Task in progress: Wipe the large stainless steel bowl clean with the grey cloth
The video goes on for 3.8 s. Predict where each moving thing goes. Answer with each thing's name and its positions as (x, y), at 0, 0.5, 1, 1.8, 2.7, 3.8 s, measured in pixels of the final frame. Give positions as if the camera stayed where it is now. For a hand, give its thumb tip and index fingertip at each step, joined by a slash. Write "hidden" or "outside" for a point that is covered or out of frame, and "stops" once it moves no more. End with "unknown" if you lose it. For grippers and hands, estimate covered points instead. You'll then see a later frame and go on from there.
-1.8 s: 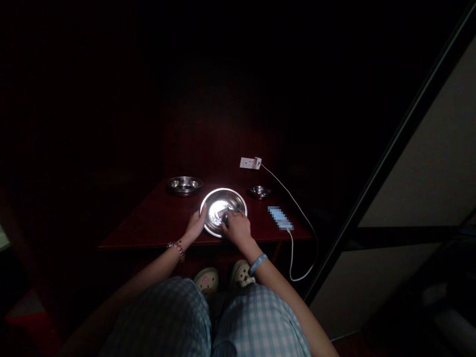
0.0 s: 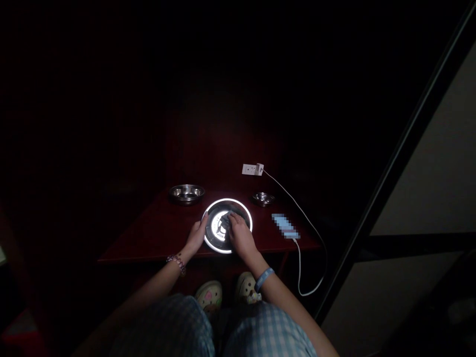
large stainless steel bowl: (227, 225) (228, 225) (225, 221) (225, 223) (226, 223) (216, 214)
grey cloth: (227, 222) (213, 228) (212, 239) (219, 235) (260, 206) (238, 211)
left hand: (208, 211)/(213, 225) (208, 210)/(213, 224) (205, 209)/(213, 220) (205, 210)/(213, 220) (205, 210)/(212, 220) (195, 207)/(204, 212)
right hand: (232, 225)/(227, 212) (215, 230)/(209, 221) (217, 225)/(212, 235) (228, 228)/(229, 224) (271, 208)/(268, 208) (235, 217)/(231, 212)

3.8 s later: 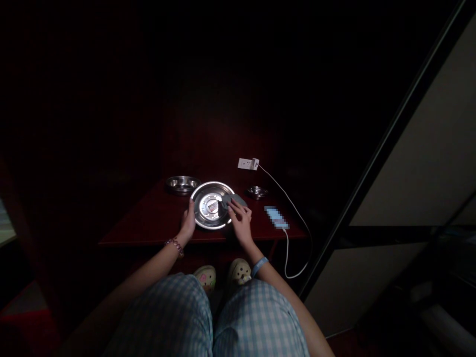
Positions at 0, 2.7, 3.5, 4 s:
grey cloth: (234, 202) (221, 216) stops
left hand: (192, 199)/(201, 204) (211, 213)/(213, 213) stops
right hand: (230, 208)/(227, 203) (216, 212)/(215, 210) stops

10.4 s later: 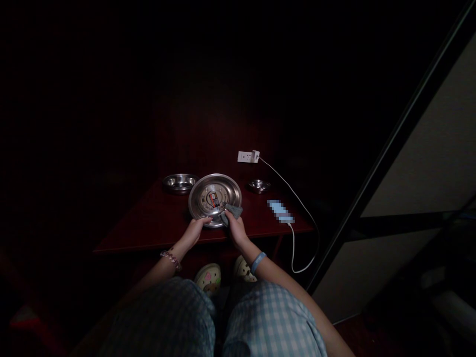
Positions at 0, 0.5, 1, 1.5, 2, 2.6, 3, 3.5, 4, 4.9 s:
large stainless steel bowl: (215, 200) (214, 202) (216, 200) (222, 199) stops
left hand: (213, 217)/(212, 214) (209, 216)/(208, 213) (210, 217)/(209, 211) (212, 211)/(204, 201) (219, 217)/(213, 204) (208, 210)/(207, 202) (219, 216)/(212, 206) (220, 219)/(216, 208) unknown
right hand: (225, 210)/(222, 208) (226, 210)/(223, 208) (227, 210)/(225, 208) (232, 208)/(231, 205) stops

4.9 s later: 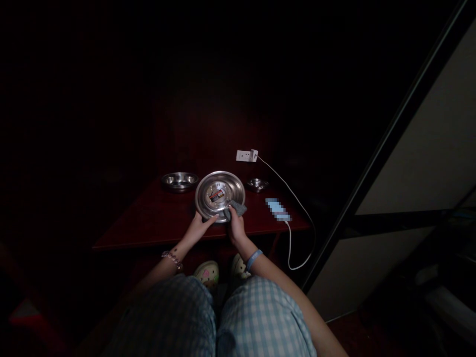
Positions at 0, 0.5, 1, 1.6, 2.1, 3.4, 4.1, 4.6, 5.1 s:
left hand: (216, 214)/(209, 202) (210, 213)/(201, 198) (204, 205)/(201, 199) (217, 216)/(214, 208) unknown

